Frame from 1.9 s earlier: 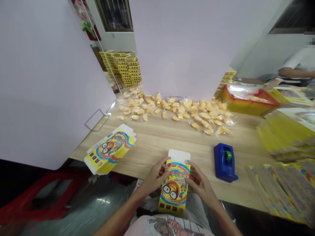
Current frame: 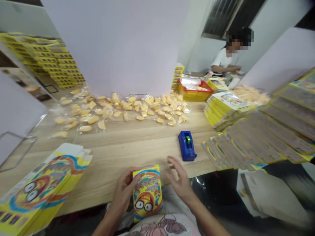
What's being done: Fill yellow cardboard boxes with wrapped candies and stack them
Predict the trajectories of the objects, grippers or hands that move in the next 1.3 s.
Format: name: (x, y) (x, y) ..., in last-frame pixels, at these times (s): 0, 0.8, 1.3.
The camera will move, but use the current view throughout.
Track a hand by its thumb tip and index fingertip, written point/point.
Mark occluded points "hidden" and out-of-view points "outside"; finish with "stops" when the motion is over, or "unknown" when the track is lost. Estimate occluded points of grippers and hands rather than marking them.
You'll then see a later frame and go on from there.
yellow cartoon candy box: (148, 193) (136, 188) (131, 198)
left hand: (140, 175)/(140, 170) (142, 161)/(142, 158) (150, 173)/(152, 171)
right hand: (171, 169)/(170, 160) (194, 159)/(193, 162) (158, 175)/(161, 179)

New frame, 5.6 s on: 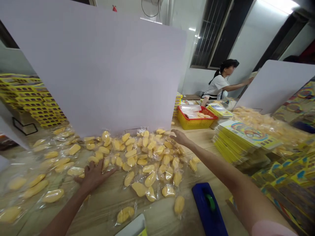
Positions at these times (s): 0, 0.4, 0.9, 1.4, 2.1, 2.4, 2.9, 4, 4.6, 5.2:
yellow cartoon candy box: (135, 229) (135, 229) (135, 229) (135, 229) (135, 229) (135, 229) (135, 229) (135, 229) outside outside
bunch of wrapped yellow candies: (125, 214) (125, 214) (125, 214) (130, 217) (123, 229) (127, 235) outside outside outside hidden
left hand: (115, 166)/(104, 160) (115, 167)/(104, 160) (107, 173)/(98, 160) (131, 227)/(132, 218) (115, 221)/(122, 218) (121, 225)/(127, 220) (115, 233)/outside outside outside (133, 210)/(144, 197)
right hand: (171, 137)/(170, 133) (180, 155)/(181, 155) (196, 163)/(190, 155) (190, 153)/(190, 149) (125, 218)/(129, 220) (123, 222)/(134, 219) (129, 224)/(136, 234) outside outside (184, 213)/(175, 208)

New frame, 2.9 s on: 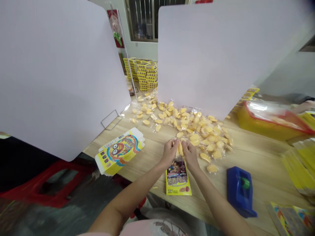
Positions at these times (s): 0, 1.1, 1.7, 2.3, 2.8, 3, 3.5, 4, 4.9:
yellow cartoon candy box: (178, 176) (178, 176) (171, 193) (175, 190) stops
bunch of wrapped yellow candies: (180, 149) (174, 165) (173, 166) hidden hidden hidden hidden hidden hidden
bunch of wrapped yellow candies: hidden hidden hidden hidden (188, 150) (187, 151) (185, 154) (184, 153) (183, 154)
left hand: (178, 140)/(178, 146) (168, 163)/(172, 164) (169, 165)/(170, 170) (180, 145)/(188, 144) (187, 143)/(186, 146) (186, 143)/(184, 148) (187, 144)/(184, 152) (181, 142)/(179, 151) (176, 147)/(175, 150)
right hand: (184, 141)/(184, 150) (181, 161)/(180, 163) (175, 168)/(177, 174) (213, 170)/(205, 163) (193, 146)/(191, 145) (191, 145)/(189, 151) (189, 146)/(188, 153) (190, 146)/(188, 153) (192, 150)/(191, 152)

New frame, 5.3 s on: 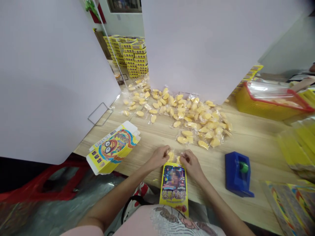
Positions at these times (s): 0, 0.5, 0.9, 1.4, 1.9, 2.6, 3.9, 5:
yellow cartoon candy box: (174, 187) (174, 189) (175, 191) (176, 196) (178, 206) (180, 210) (186, 211) (191, 200)
left hand: (168, 156)/(170, 155) (172, 166)/(172, 167) (174, 177)/(172, 157) (171, 181)/(169, 165) (175, 190)/(174, 172) (174, 178)/(174, 176) (182, 182)/(182, 183) (189, 173)/(187, 167)
right hand: (181, 157)/(182, 158) (178, 164)/(175, 161) (175, 170)/(175, 173) (186, 180)/(189, 168) (177, 180)/(175, 174) (193, 186)/(191, 183) (196, 188)/(193, 186) (253, 195)/(247, 194)

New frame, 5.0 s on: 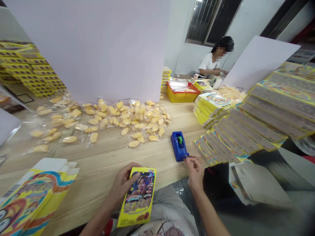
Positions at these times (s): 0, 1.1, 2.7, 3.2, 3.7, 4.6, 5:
yellow cartoon candy box: (138, 197) (130, 213) hidden hidden hidden hidden hidden
yellow cartoon candy box: (27, 200) (27, 200) (27, 200) (19, 223) (18, 228) (109, 180) (112, 190)
left hand: (140, 174)/(140, 169) (143, 191)/(146, 184) (115, 169)/(116, 170) (47, 214)/(15, 196) (38, 218)/(15, 197) (122, 188)/(108, 167) (126, 195)/(126, 170)
right hand: (187, 158)/(186, 160) (146, 188)/(151, 184) unknown

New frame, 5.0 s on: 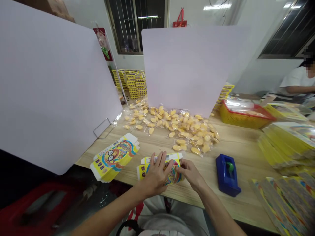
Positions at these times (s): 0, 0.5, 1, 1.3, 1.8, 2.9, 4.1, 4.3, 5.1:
yellow cartoon candy box: (160, 168) (173, 177) (178, 199) (178, 200) (179, 201) (178, 184) (166, 198) (164, 197) (170, 186)
left hand: (166, 181)/(172, 160) (172, 171)/(170, 160) (172, 175)/(174, 180) (174, 177)/(176, 172) (176, 177)/(177, 176) (181, 162)/(180, 157) (185, 183)/(186, 182) (183, 182)/(185, 181) (174, 197)/(181, 182)
right hand: (174, 164)/(177, 168) (182, 174)/(182, 169) (191, 183)/(188, 181) (190, 183)/(186, 177) (188, 180)/(189, 180) (234, 176)/(233, 178) (185, 185)/(190, 190) (182, 187)/(187, 189) (174, 202)/(174, 195)

